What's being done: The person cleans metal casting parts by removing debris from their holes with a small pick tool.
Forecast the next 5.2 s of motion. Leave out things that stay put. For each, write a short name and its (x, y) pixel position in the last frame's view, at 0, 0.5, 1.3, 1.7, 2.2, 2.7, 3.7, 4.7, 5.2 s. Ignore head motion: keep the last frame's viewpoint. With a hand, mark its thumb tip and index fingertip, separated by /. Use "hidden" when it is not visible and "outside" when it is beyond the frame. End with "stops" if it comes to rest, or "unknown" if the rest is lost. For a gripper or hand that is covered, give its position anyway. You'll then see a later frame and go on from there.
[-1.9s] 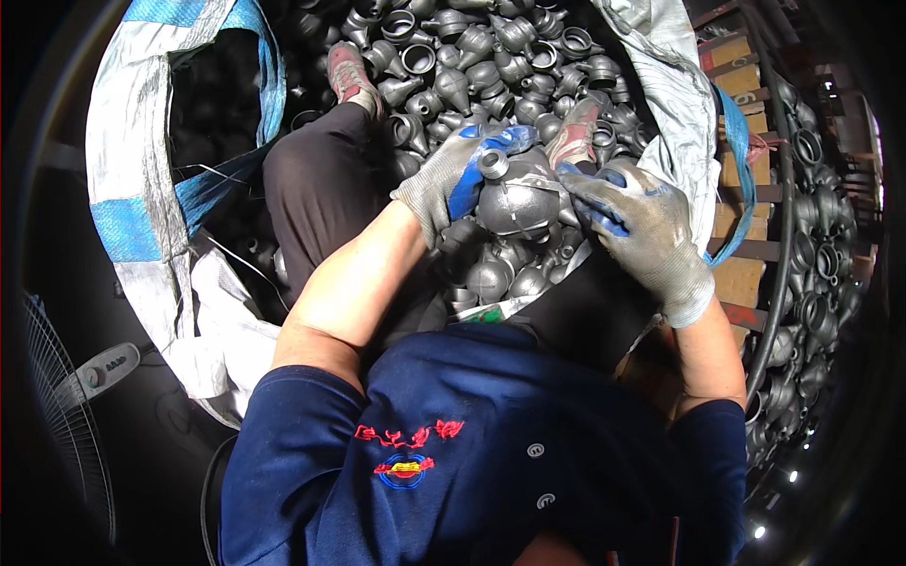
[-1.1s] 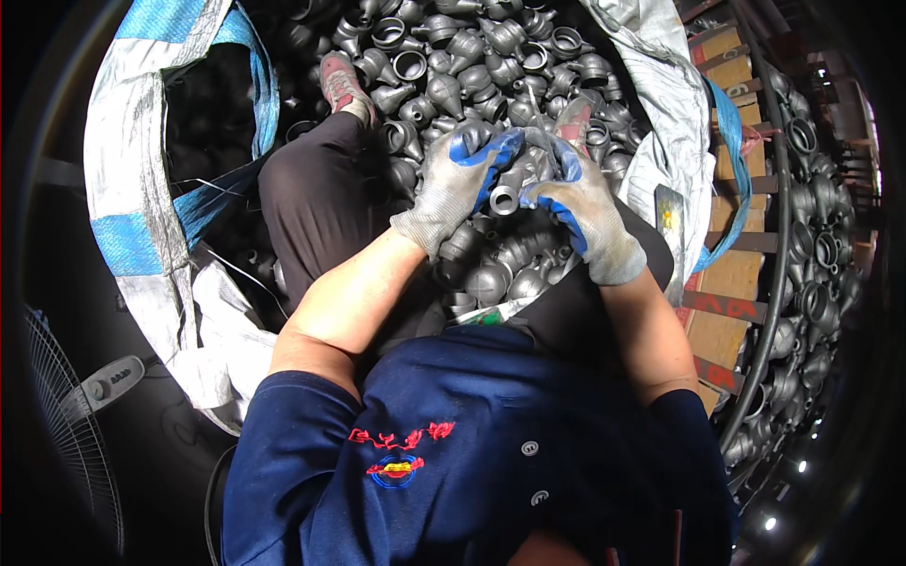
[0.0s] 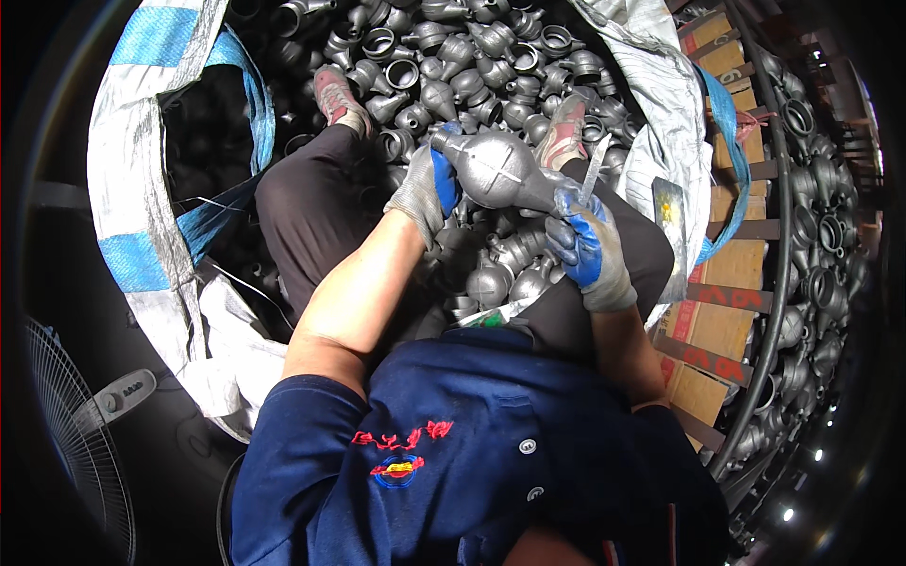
grey bulb-shaped metal casting: (497, 170) (510, 166) (515, 167) (527, 166) (677, 124) (799, 120) hidden hidden hidden
thin metal pick tool: (593, 168) (598, 160) (600, 156) hidden hidden hidden (622, 133) (579, 145) (579, 145)
left hand: (457, 127)/(476, 123) (467, 123)/(499, 125) (508, 179)/(517, 161) (499, 172)/(517, 171) (483, 151)/(500, 177) (496, 166)/(503, 175) (424, 138)/(426, 134) (477, 280)/(488, 261) (445, 272)/(464, 219)
right hand: (570, 198)/(555, 196) (594, 180)/(559, 184) (569, 187)/(568, 165) (562, 173)/(564, 160) (729, 143)/(715, 146) (817, 127)/(810, 118) (614, 164)/(598, 156) (574, 162)/(564, 161) (576, 164)/(566, 159)

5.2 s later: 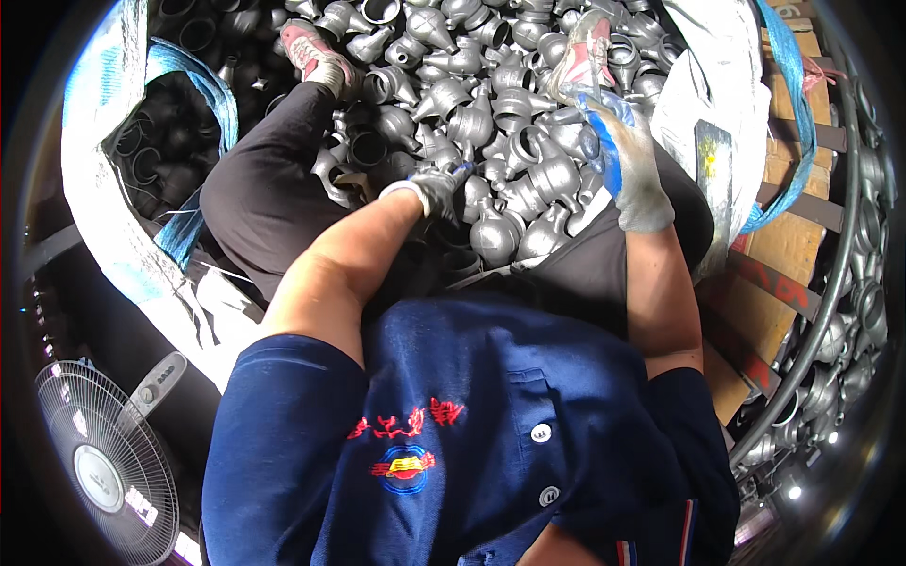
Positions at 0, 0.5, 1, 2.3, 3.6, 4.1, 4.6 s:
grey bulb-shaped metal casting: hidden hidden hidden outside (503, 46) (507, 59) (508, 61)
thin metal pick tool: (593, 76) (598, 81) (597, 93) (599, 94) (627, 91) (663, 56) (663, 51)
left hand: (453, 219)/(473, 157) (459, 216)/(490, 163) (444, 81)/(440, 87) outside (422, 21)/(454, 10) (426, 8)/(508, 26) (425, 9)/(498, 11)
right hand: (589, 101)/(576, 94) (599, 105)/(583, 87) (587, 116)/(573, 107) (584, 120)/(571, 105) (568, 138)/(572, 95) (611, 93)/(592, 71) (624, 79)/(599, 68)

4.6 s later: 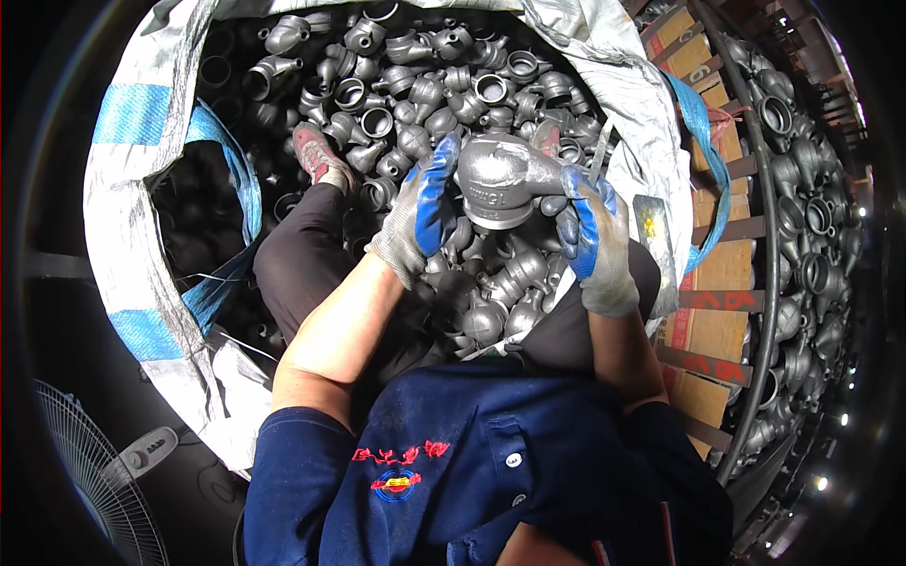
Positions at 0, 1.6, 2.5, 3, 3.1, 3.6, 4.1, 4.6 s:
grey bulb-shaped metal casting: (503, 175) (484, 152) (473, 151) (474, 155) (475, 154) (485, 157) (484, 163) (478, 166)
thin metal pick tool: (600, 154) (559, 182) (514, 179) (513, 182) (514, 184) (522, 197) (547, 176) (523, 180)
left hand: (451, 137)/(493, 138) (468, 158)/(487, 148) (462, 223)/(488, 170) (457, 219)/(485, 170) (454, 220)/(482, 174) (469, 218)/(495, 188) (482, 209)/(499, 184) (472, 218)/(495, 175)
right hand: (577, 179)/(561, 174) (536, 209)/(519, 209) (539, 235)/(534, 200) (541, 238)/(540, 206) (547, 241)/(544, 203) (565, 243)/(547, 212) (569, 218)/(555, 179) (553, 228)/(545, 193)

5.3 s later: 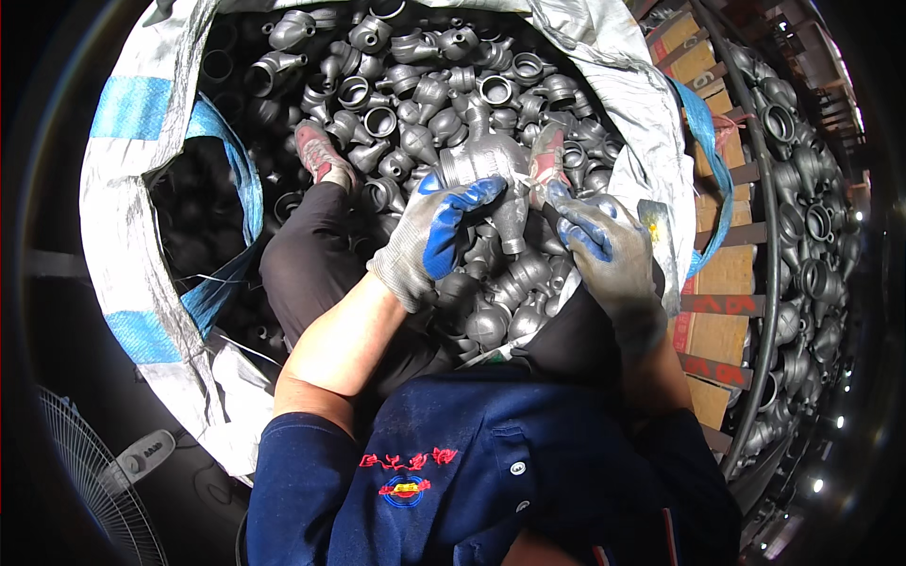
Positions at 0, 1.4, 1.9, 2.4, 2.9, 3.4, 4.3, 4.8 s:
grey bulb-shaped metal casting: (490, 170) (504, 187) (498, 180) (504, 188) (527, 195) (536, 202) (526, 191) (473, 186)
thin metal pick tool: (537, 188) (574, 190) (582, 215) (590, 212) (599, 201) hidden hidden (682, 253)
left hand: (474, 222)/(506, 185) (478, 176)/(500, 169) (457, 148)/(492, 141) (453, 143)/(490, 142) (521, 221)/(529, 202) (537, 255)/(539, 211) (516, 231)/(532, 209) (453, 216)/(465, 204)
right hand: (572, 234)/(564, 208) (552, 225)/(554, 196) (566, 245)/(554, 229) (571, 238)/(561, 220) (580, 223)/(567, 213) (572, 224)/(547, 221) (580, 210)/(555, 205) (680, 277)/(681, 255)

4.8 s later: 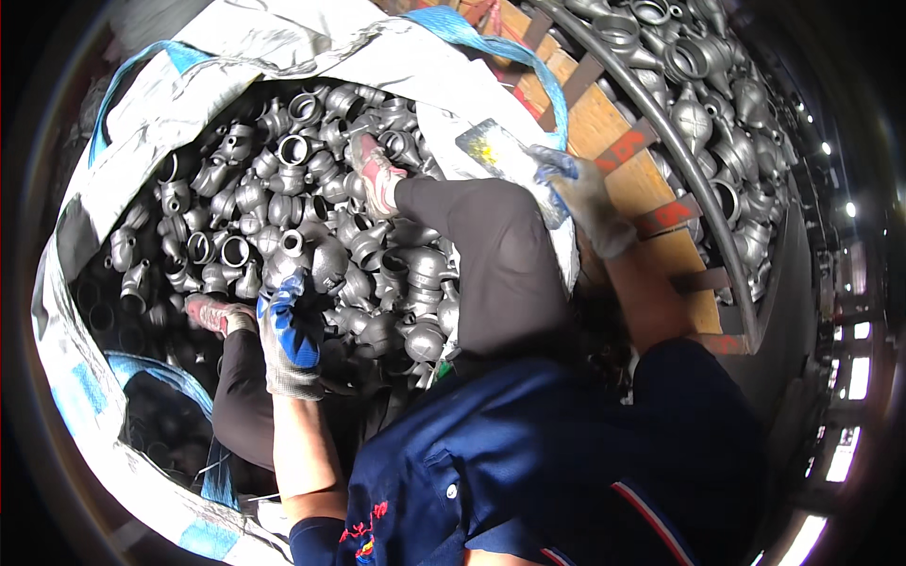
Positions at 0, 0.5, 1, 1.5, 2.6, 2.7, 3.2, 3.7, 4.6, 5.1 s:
grey bulb-shaped metal casting: (303, 262) (317, 263) (323, 262) (310, 250) (289, 247) (294, 242) stops
thin metal pick tool: (529, 150) (560, 206) (560, 198) (391, 240) (339, 261) (345, 261) (368, 256) (346, 254) (342, 252) (339, 253)
left hand: (308, 297)/(309, 281) (309, 287)/(303, 278) (313, 289)/(313, 274) (332, 288)/(332, 260) (323, 277)/(315, 250) (319, 271)/(314, 246) (328, 283)/(320, 248) (334, 279)/(322, 248) stops
right hand: (545, 172)/(532, 152) (573, 207)/(580, 205) (568, 203)/(563, 201) (456, 267)/(428, 245) (396, 281)/(363, 259) (398, 275)/(369, 251) (412, 269)/(391, 252) (402, 271)/(367, 250) (395, 272)/(366, 248) (392, 266)/(359, 251)

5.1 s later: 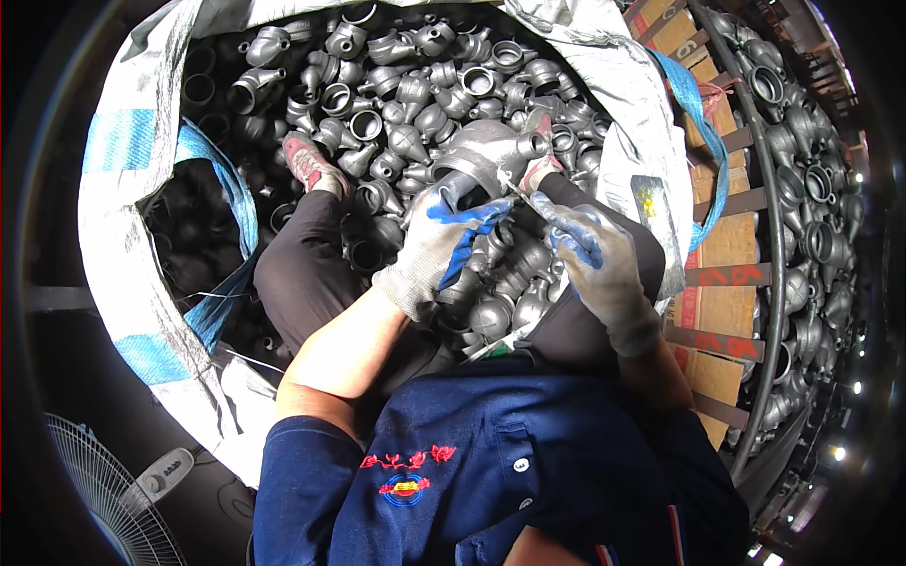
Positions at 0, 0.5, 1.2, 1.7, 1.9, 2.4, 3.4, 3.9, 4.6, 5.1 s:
grey bulb-shaped metal casting: (487, 160) (489, 160) (482, 176) (495, 184) (500, 188) (496, 196) (511, 192) (513, 204) (506, 202) (519, 221)
thin metal pick tool: (524, 197) (522, 196) (573, 202) (590, 205) (596, 201) (584, 199) (586, 211) (572, 214) (581, 215) (593, 202)
left hand: (497, 214)/(497, 181) (502, 202)/(505, 172) (472, 179)/(484, 167) (503, 203)/(509, 173) (502, 210)/(509, 177) (491, 204)/(505, 193) (502, 232)/(502, 201) (506, 224)/(506, 212) (499, 216)/(506, 202) (500, 216)/(512, 202)
right hand: (559, 240)/(546, 208) (559, 245)/(546, 211) (599, 241)/(581, 217) (591, 237)/(571, 221) (587, 229)/(578, 198) (568, 237)/(568, 202) (565, 248)/(570, 202) (551, 259)/(557, 216) (554, 253)/(559, 207) (555, 235)/(557, 196)

